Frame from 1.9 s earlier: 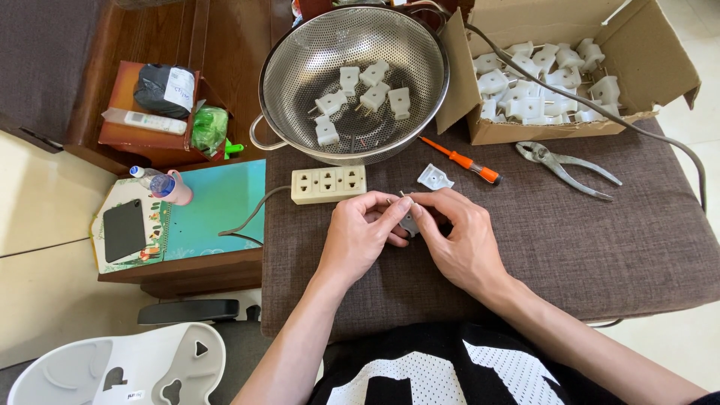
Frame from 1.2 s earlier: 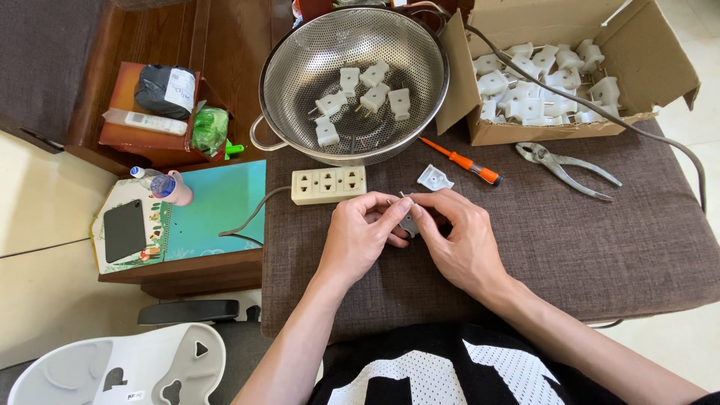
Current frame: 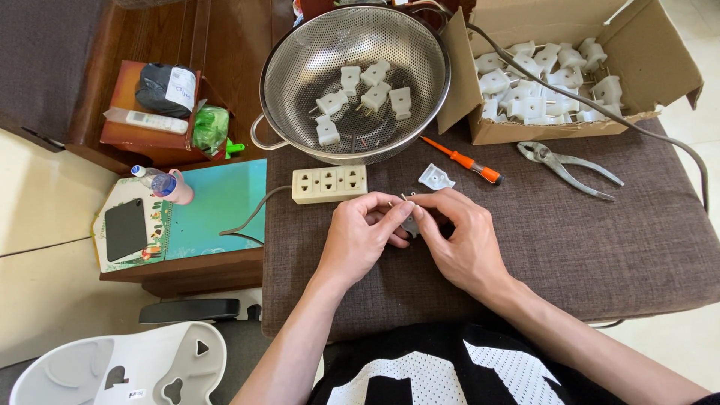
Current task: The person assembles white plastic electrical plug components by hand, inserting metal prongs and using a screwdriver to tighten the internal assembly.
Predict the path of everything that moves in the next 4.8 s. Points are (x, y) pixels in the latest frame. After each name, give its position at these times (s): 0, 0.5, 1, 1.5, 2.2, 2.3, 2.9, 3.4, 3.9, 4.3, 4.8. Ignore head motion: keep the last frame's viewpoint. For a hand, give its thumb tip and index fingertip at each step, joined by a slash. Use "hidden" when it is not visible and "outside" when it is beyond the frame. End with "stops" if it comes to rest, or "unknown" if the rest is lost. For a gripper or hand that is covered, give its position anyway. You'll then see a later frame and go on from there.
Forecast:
white plug body half with metal prongs: (409, 220) (408, 216) (407, 215) (407, 214) (404, 211) (403, 210) (403, 209) (397, 209) (405, 210) stops
white plastic plug cover half: (435, 178) (435, 178) (433, 179) (436, 182) (458, 169) (472, 167) (455, 170) (405, 204) (409, 207) stops
left hand: (412, 205)/(410, 208) (407, 199)/(405, 203) (405, 198)/(403, 202) (405, 197)/(403, 201) (401, 192)/(400, 196) (398, 190)/(398, 195) stops
right hand: (415, 206)/(407, 197) (424, 199)/(407, 194) (438, 201)/(442, 182) (445, 195)/(445, 172) (467, 178)/(462, 165) (482, 175)/(478, 164) (467, 183)/(459, 153) (411, 215)/(404, 193) (412, 217)/(412, 199) (408, 221)/(409, 195) (407, 220)/(408, 195)

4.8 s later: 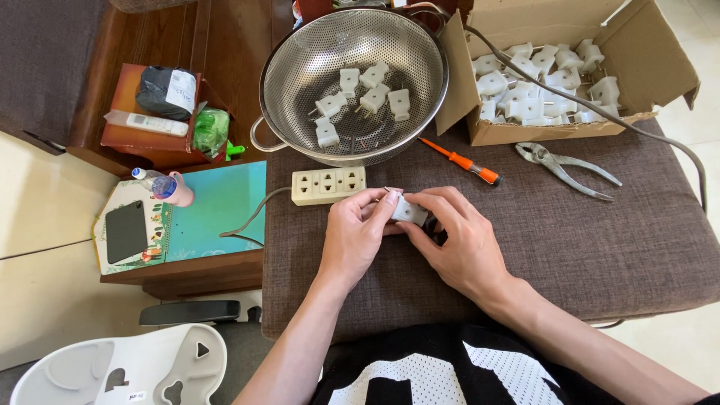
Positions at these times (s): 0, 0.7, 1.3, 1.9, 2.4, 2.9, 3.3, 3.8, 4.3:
white plastic plug cover half: (409, 210) (411, 209) (411, 210) (413, 206) (415, 207) (401, 203) (400, 204) (403, 199) (396, 201)
left hand: (394, 193)/(402, 193) (395, 196)/(404, 189) (396, 197)/(403, 187) (396, 197)/(404, 189) (403, 201)/(407, 184) (402, 203)/(398, 186) (408, 206)/(404, 188) (410, 209)/(403, 184) (397, 204)/(396, 178)
right hand: (406, 221)/(407, 195) (407, 219)/(413, 196) (407, 221)/(415, 198) (411, 218)/(417, 194) (411, 219)/(416, 194) (418, 208)/(414, 191) stops

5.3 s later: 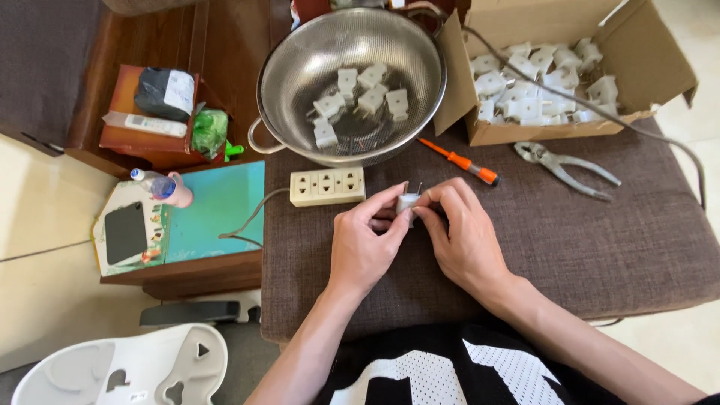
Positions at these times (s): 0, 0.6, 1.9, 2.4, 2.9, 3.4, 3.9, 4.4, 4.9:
white plug body half with metal prongs: (408, 207) (408, 207) (407, 208) (408, 209) (405, 210) (416, 210) (394, 195) stops
white plastic plug cover half: (407, 204) (407, 204) (406, 206) (408, 207) (404, 208) (416, 207) (393, 192) stops
small metal screw: hidden hidden hidden hidden hidden hidden hidden (458, 196) (434, 190)
left hand: (409, 215)/(404, 185) (408, 220)/(405, 183) (412, 212)/(413, 188) (409, 211)/(419, 189) (406, 212)/(412, 192) (413, 219)/(421, 201) (398, 199)/(392, 190) (398, 201)/(390, 195) (399, 203)/(395, 191)
right hand: (418, 207)/(424, 207) (413, 207)/(420, 206) (425, 205)/(420, 183) (420, 204)/(417, 181) (422, 203)/(416, 182) (430, 192)/(422, 177) (446, 201)/(442, 192) (469, 201)/(461, 195) (447, 193)/(436, 187)

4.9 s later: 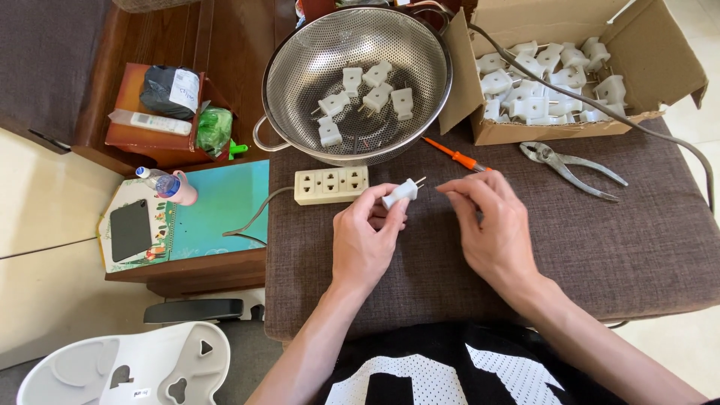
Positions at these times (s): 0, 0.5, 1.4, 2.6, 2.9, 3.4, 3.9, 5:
white plug body half with metal prongs: (401, 196) (407, 203) (399, 196) (414, 201) stops
white plastic plug cover half: (399, 194) (407, 203) (399, 196) (414, 201) stops
small metal screw: (439, 190) (423, 203) (427, 197) (427, 202) (420, 206) hidden hidden (422, 206)
left hand: (404, 203)/(400, 191) (412, 213)/(402, 202) (405, 203)/(402, 191) (416, 213)/(409, 200) stops
right hand: (452, 193)/(441, 187) (427, 203)/(424, 196) (441, 203)/(427, 189) (436, 203)/(430, 197) (429, 207)/(424, 202) (432, 205)/(427, 198) (427, 203)/(427, 192) (429, 205)/(424, 201)

